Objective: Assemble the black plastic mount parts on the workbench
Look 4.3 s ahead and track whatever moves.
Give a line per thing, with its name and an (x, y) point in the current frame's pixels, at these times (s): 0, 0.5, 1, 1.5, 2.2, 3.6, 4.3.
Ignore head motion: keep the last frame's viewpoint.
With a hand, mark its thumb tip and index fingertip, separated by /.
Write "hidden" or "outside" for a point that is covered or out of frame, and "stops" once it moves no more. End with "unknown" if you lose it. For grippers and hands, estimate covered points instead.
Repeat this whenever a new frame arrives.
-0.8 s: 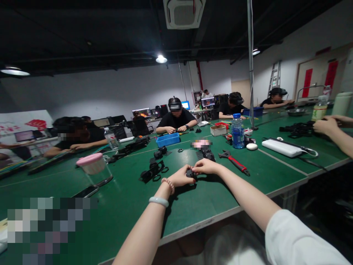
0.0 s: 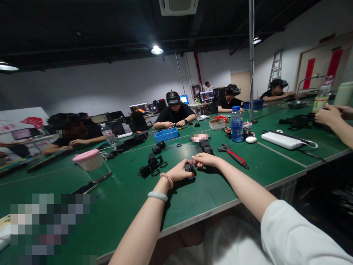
right hand: (192, 158)/(194, 164) (197, 174)/(192, 163) (196, 176)/(191, 165) (195, 175)/(191, 165) (194, 171)/(191, 165) (195, 167)/(194, 163) (195, 164)/(195, 160)

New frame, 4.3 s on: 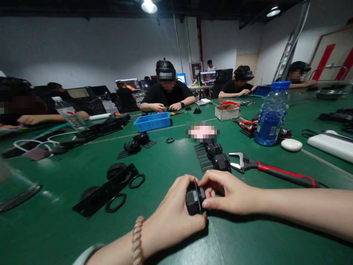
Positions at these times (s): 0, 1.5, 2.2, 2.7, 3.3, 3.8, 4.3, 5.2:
left hand: (200, 218)/(201, 189) (207, 222)/(203, 174) (191, 203)/(198, 171) (196, 206)/(202, 178) (208, 213)/(202, 180) stops
right hand: (206, 210)/(202, 193) (208, 213)/(201, 193) (209, 207)/(202, 192) (208, 208)/(202, 193) (211, 208)/(203, 188) (216, 207)/(206, 192) (214, 206)/(205, 190) (210, 200)/(203, 188)

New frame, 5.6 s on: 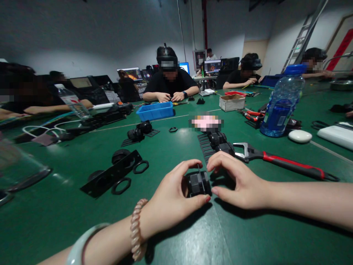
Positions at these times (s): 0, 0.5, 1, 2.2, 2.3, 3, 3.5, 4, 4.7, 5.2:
right hand: (217, 192)/(210, 175) (220, 187)/(211, 180) (220, 185)/(210, 175) (224, 187)/(212, 183) (223, 186)/(212, 183) (222, 184)/(208, 176) (223, 185)/(210, 179) (221, 184)/(207, 176) (221, 183)/(206, 173) (222, 187)/(208, 177)

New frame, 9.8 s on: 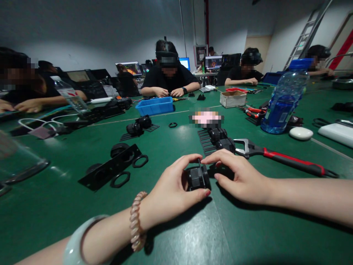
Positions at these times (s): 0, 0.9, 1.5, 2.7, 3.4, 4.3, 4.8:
right hand: (221, 177)/(207, 168) (221, 178)/(206, 168) (222, 178)/(207, 169) (223, 181)/(207, 175) (222, 178)/(206, 168) (222, 178)/(208, 170) (221, 177)/(205, 167)

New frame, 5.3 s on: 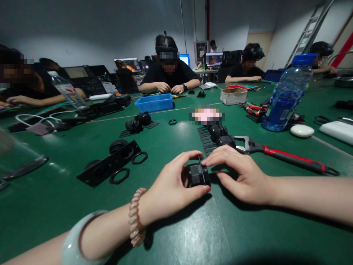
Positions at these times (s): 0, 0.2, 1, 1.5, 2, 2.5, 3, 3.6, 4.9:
right hand: (223, 176)/(208, 169) (222, 174)/(207, 166) (223, 173)/(207, 161) (224, 175)/(208, 168) (222, 173)/(207, 164) (223, 172)/(207, 162) (223, 172)/(208, 165) (222, 173)/(206, 164) (225, 174)/(209, 167)

